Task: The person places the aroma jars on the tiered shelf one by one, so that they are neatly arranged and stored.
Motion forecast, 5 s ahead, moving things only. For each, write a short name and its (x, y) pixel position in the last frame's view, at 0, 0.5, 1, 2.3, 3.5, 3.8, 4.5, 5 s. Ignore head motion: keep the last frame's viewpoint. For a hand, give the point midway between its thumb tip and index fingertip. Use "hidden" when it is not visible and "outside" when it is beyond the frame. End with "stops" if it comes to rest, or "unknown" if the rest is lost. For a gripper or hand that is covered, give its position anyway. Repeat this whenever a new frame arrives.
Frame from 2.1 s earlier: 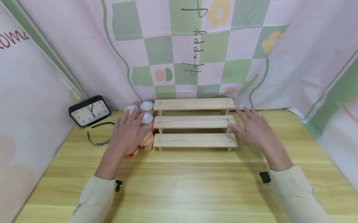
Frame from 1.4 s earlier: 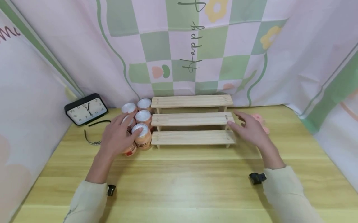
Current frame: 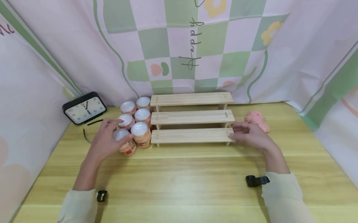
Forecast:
orange aroma jar with white lid: (125, 142) (125, 142) (124, 142) (121, 136) (137, 118) (144, 116) (155, 112) (162, 109)
left hand: (136, 127) (134, 134) (133, 135) (125, 128) (140, 109) (147, 107) (160, 102) (168, 100)

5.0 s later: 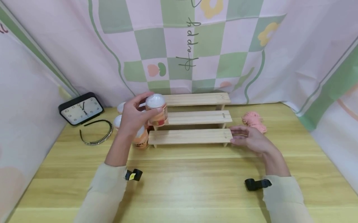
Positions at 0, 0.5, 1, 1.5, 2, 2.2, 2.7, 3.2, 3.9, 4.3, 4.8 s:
orange aroma jar with white lid: (157, 110) (167, 105) (179, 102) (188, 100) (195, 97) (197, 96) (203, 94) (206, 92) (210, 88) stops
left hand: (165, 101) (174, 96) (187, 93) (197, 90) (204, 87) (207, 85) (213, 85) (216, 82) (220, 78) stops

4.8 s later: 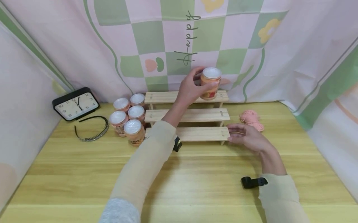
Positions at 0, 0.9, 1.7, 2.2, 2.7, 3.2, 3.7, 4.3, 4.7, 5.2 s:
orange aroma jar with white lid: (120, 123) (120, 123) (120, 123) (120, 123) (120, 123) (120, 123) (120, 123) (120, 123) (119, 121) (117, 110)
left hand: (218, 75) (197, 81) (177, 88) (158, 92) (133, 95) (122, 103) (128, 114) (129, 116) (126, 114) (121, 104)

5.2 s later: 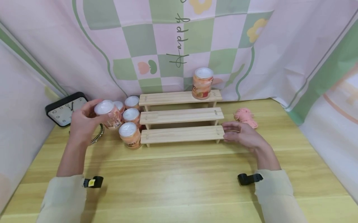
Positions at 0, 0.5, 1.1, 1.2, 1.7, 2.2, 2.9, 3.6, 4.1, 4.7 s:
orange aroma jar with white lid: (109, 115) (120, 110) (131, 104) (134, 102) (141, 99) (149, 96) (152, 91) (153, 88) stops
left hand: (115, 107) (126, 101) (138, 94) (140, 93) (148, 89) (156, 85) (159, 80) (161, 77) stops

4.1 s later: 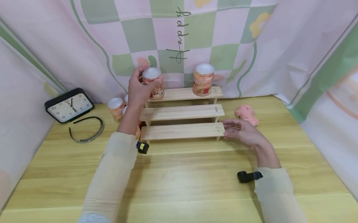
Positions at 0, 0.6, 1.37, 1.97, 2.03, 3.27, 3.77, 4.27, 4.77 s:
left hand: (162, 73) (162, 72) (145, 78) (130, 87) (129, 88) (123, 101) (124, 103) (123, 103) (121, 102)

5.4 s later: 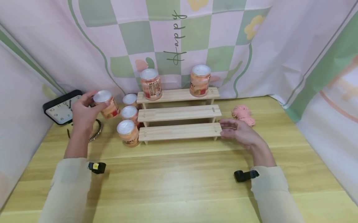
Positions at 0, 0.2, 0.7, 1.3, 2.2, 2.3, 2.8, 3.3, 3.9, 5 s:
orange aroma jar with white lid: (107, 104) (109, 102) (118, 103) (130, 104) (150, 104) (151, 104) (159, 104) (169, 103) (180, 103) (195, 102)
left hand: (112, 97) (112, 94) (122, 94) (135, 95) (155, 95) (156, 96) (165, 95) (174, 95) (186, 94) (203, 94)

